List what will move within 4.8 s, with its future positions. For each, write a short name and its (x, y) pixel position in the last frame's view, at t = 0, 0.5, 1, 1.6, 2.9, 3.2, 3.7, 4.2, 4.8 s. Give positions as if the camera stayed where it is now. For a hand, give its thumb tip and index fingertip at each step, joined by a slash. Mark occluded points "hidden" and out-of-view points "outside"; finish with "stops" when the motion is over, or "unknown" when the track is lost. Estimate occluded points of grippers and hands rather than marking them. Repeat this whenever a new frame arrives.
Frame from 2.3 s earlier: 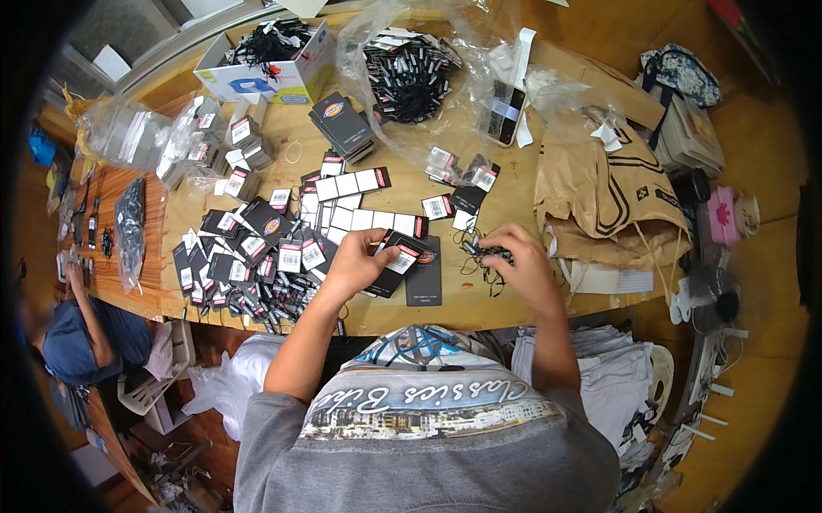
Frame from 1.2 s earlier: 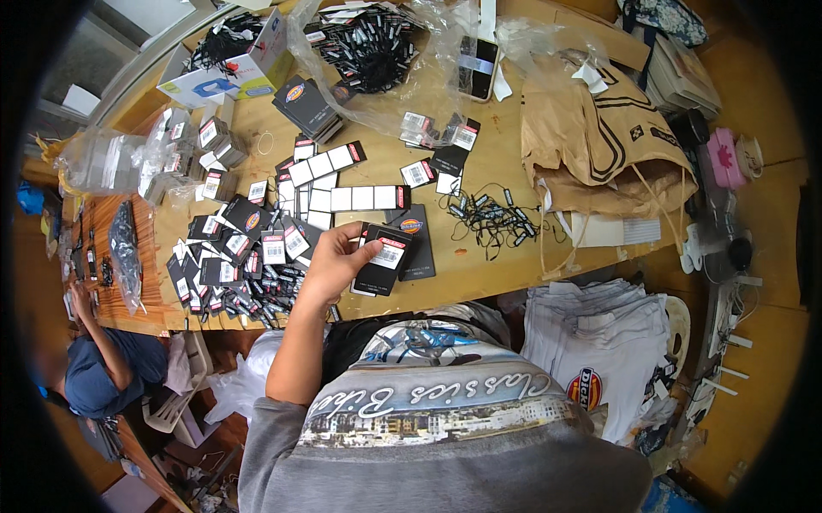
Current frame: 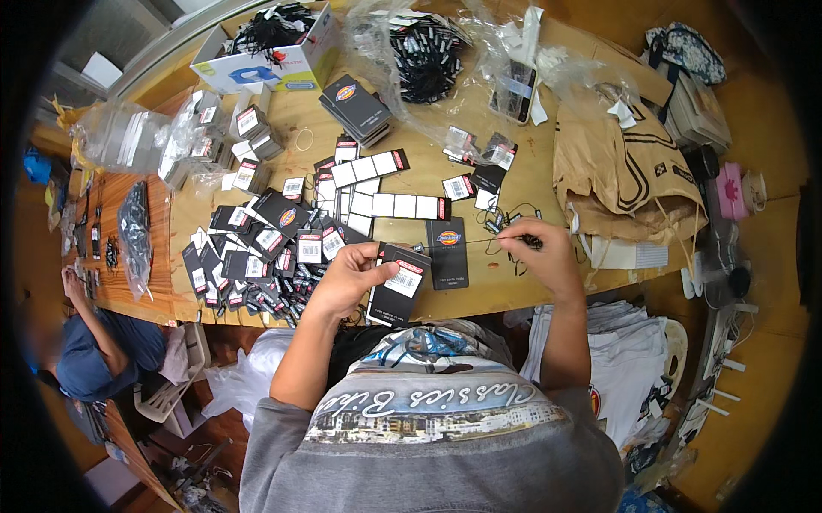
bunch of black hang tags with barcode label: (399, 285) (417, 278) (409, 258) (400, 237) (425, 241) (437, 238) (435, 241) (436, 242) (398, 262)
black string fastener: (478, 241) (493, 213) (456, 229) (441, 225) (443, 236) (445, 237) (443, 242) (439, 244) (411, 252)
left hand: (400, 269)/(407, 259) (422, 260)/(429, 250) (398, 233)/(396, 223) (409, 234)/(404, 221) (423, 253)/(417, 226) (422, 258)/(432, 226) (419, 252)/(416, 236) (421, 256)/(429, 239) (383, 235)/(367, 233)
right hand: (501, 245)/(501, 238) (531, 193)/(520, 189) (464, 226)/(456, 218) (441, 227)/(449, 221) (445, 235)/(453, 229) (447, 233)/(454, 226) (442, 248)/(453, 241) (444, 243)/(453, 236) (429, 259)/(431, 248)

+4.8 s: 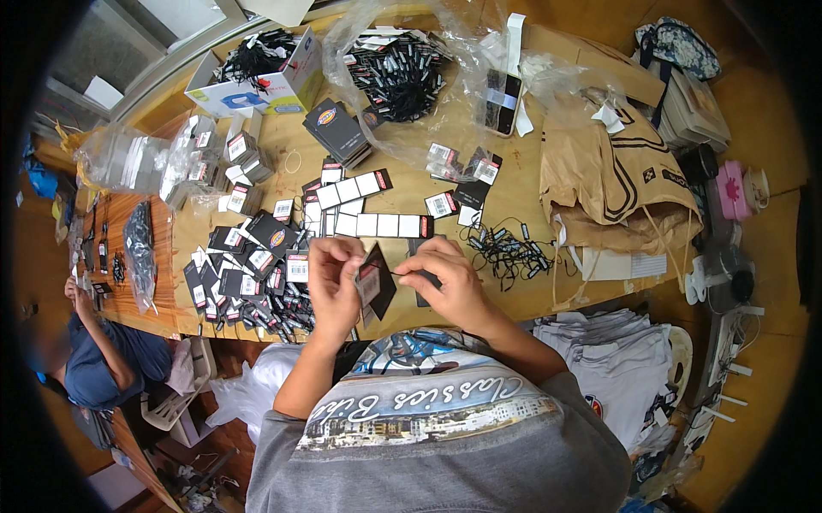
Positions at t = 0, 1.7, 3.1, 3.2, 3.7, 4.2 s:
bunch of black hang tags with barcode label: (375, 282) (407, 302) (398, 252) (398, 257) (401, 267) (401, 293)
black string fastener: (390, 272) (414, 291) (423, 257) (422, 257) (423, 265) (385, 291)
left hand: (360, 256)/(344, 255) (377, 264)/(357, 270) (405, 263)/(392, 244) (407, 264)/(394, 245) (411, 271)/(404, 245) (349, 204)/(380, 190)
right hand: (406, 279)/(408, 268) (422, 292)/(418, 288) (437, 254)/(429, 245) (438, 253)/(430, 245) (435, 265)/(427, 257) (398, 292)/(394, 284)

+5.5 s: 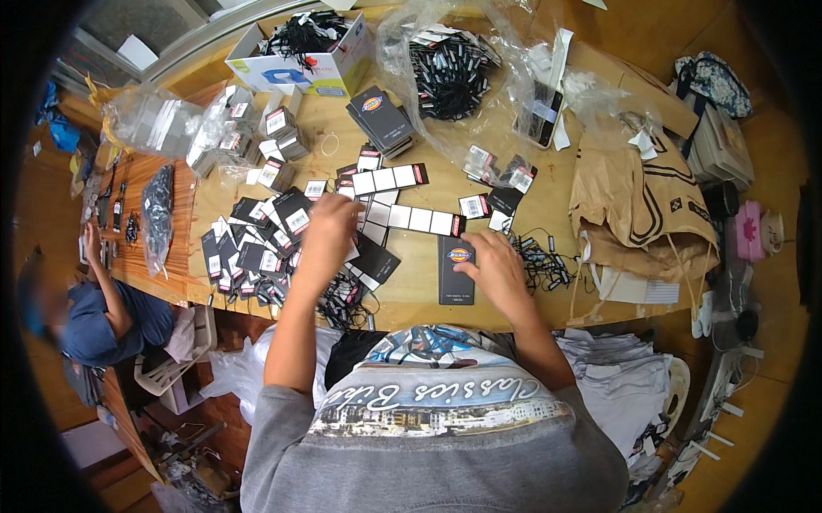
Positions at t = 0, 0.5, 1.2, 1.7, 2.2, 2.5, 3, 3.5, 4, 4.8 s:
black Dickies hang tag: (456, 269) (463, 266) (472, 262) (485, 243) (449, 243) (437, 244) (433, 247) (432, 255) (430, 258) (435, 262)
long tag with white panels: (426, 221) (426, 221) (411, 226) (452, 286) (430, 287) (422, 289) (418, 291) hidden hidden hidden
smartphone showing a QR code: (539, 114) (539, 114) (539, 114) (539, 114) (539, 114) (538, 110) (563, 95) (576, 109) (581, 105) (586, 107)
left hand: (349, 223)/(361, 209) (430, 219)/(427, 207) (397, 210)/(391, 190) (416, 235)/(424, 228) (415, 241)/(413, 228) (409, 246)/(407, 232) (406, 248)/(406, 237) (406, 252)/(404, 239) stops
right hand: (459, 266)/(467, 244) (459, 266)/(474, 236) (441, 252)/(456, 233) (453, 228)/(463, 221) (523, 120)/(554, 103) (513, 124)/(555, 97) (565, 146)/(600, 88) (586, 175)/(618, 98) (590, 174)/(623, 97) (594, 176)/(626, 98)

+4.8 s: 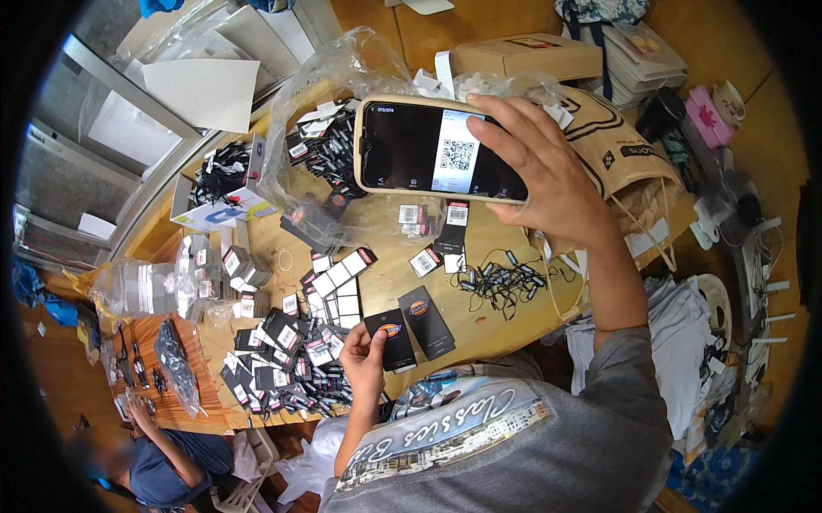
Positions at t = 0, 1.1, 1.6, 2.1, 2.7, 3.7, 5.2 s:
black Dickies hang tag: (390, 341) (390, 341) (391, 341) (390, 343) (380, 340) (393, 325) (406, 329)
long tag with white panels: hidden hidden hidden hidden (400, 375) (384, 347) (398, 349)
smartphone showing a QR code: (442, 150) (432, 204) (432, 211) (433, 217) (470, 108) (446, 154) (446, 154)
left hand: (382, 332)/(376, 319) (382, 332)/(378, 321) (382, 333)/(376, 321) (382, 334)/(377, 321) (362, 331)/(361, 320) (382, 322)/(378, 312) (402, 324)/(399, 311)
right hand: (495, 198)/(467, 122) (509, 247)/(461, 174) unknown

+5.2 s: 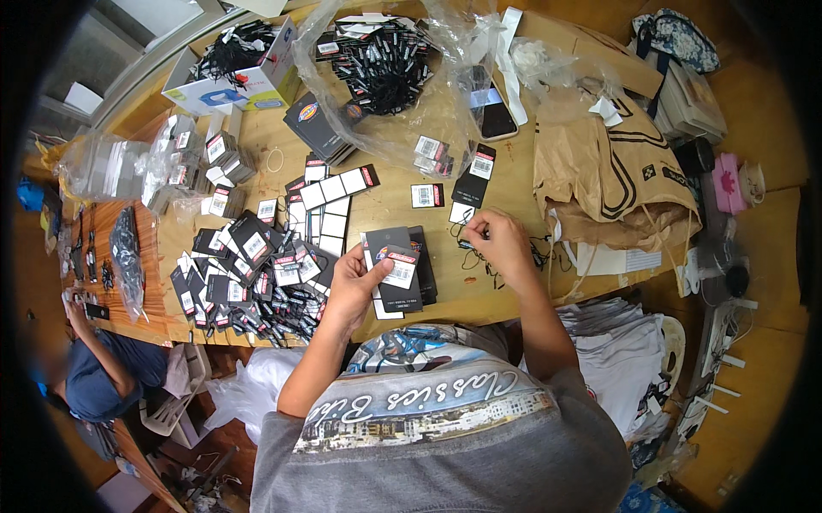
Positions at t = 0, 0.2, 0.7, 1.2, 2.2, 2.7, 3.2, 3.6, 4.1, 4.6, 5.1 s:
black Dickies hang tag: (394, 268) (401, 272) (448, 266) (401, 286) (378, 264) (351, 247) (371, 257) (383, 245) (387, 246) (396, 249) (389, 249)
long tag with white panels: (379, 289) (384, 293) (384, 297) (384, 301) (364, 292) (366, 274) (367, 253) (375, 240) (382, 242) (391, 245) (384, 246)
small barcode tag: (399, 268) (406, 275) (449, 271) (406, 288) (381, 262) (382, 246) (380, 255) (397, 248) (380, 258) (397, 255) (389, 254)
black string fastener: (467, 235) (464, 236) (463, 228) (439, 223) (473, 220) (398, 238) (400, 240) (406, 229) (402, 244) (407, 243) (395, 254)
left hand: (392, 261)/(391, 246) (399, 268)/(399, 253) (446, 271)/(456, 255) (398, 272)/(413, 251) (375, 254)/(379, 238) (372, 245)/(356, 234) (381, 256)/(372, 239) (384, 260)/(378, 228) (376, 261)/(373, 233) (378, 264)/(390, 239) (374, 264)/(379, 241)
right hand: (465, 239)/(472, 235) (470, 237)/(473, 233) (464, 234)/(460, 226) (465, 230)/(462, 215) (474, 211)/(472, 204) (398, 239)/(406, 234) (403, 248)/(407, 244) (406, 235)/(413, 232) (406, 247)/(414, 239) (410, 246)/(417, 238) (401, 257)/(408, 250)

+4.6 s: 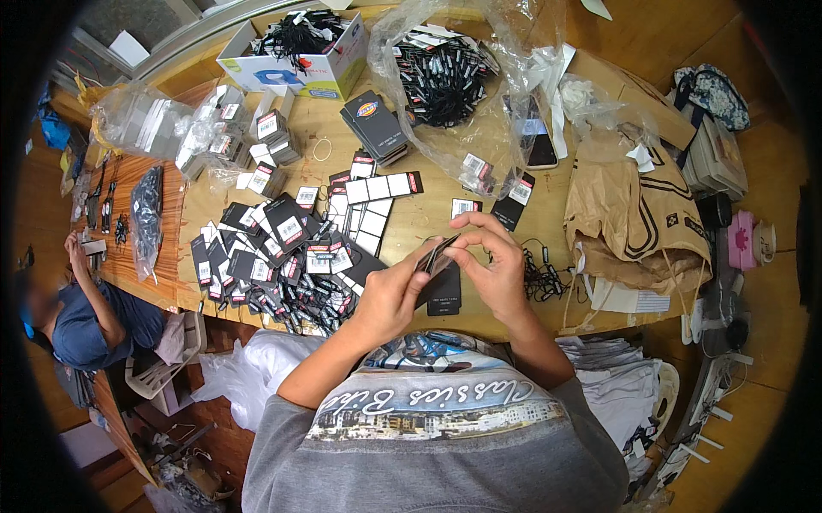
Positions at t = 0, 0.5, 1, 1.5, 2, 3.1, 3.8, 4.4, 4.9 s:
black Dickies hang tag: (437, 255) (432, 254) (424, 280) (417, 254) (404, 278) (403, 268) (388, 295) hidden hidden
long tag with white panels: (433, 251) (428, 250) (417, 280) (420, 245) (400, 288) (403, 272) (386, 298) hidden hidden
small barcode tag: (437, 262) (431, 259) (426, 281) hidden hidden hidden hidden hidden hidden
black string fastener: (448, 251) (437, 259) (423, 270) (427, 272) (439, 266) (430, 280) (416, 287) hidden hidden
left hand: (417, 267)/(432, 246) (413, 266)/(423, 245) (416, 268)/(421, 258) (380, 251)/(374, 252) (412, 261)/(416, 255) (402, 240)/(405, 211) (400, 264)/(438, 269) (313, 306)/(323, 296) (258, 249)/(271, 222)
right hand: (450, 255)/(459, 249) (442, 264)/(452, 258) (431, 273)/(443, 266) (444, 284)/(442, 278) (461, 269)/(462, 260) (440, 284)/(441, 278) (429, 290)/(425, 287) (422, 345)/(413, 342) (448, 276)/(453, 245)

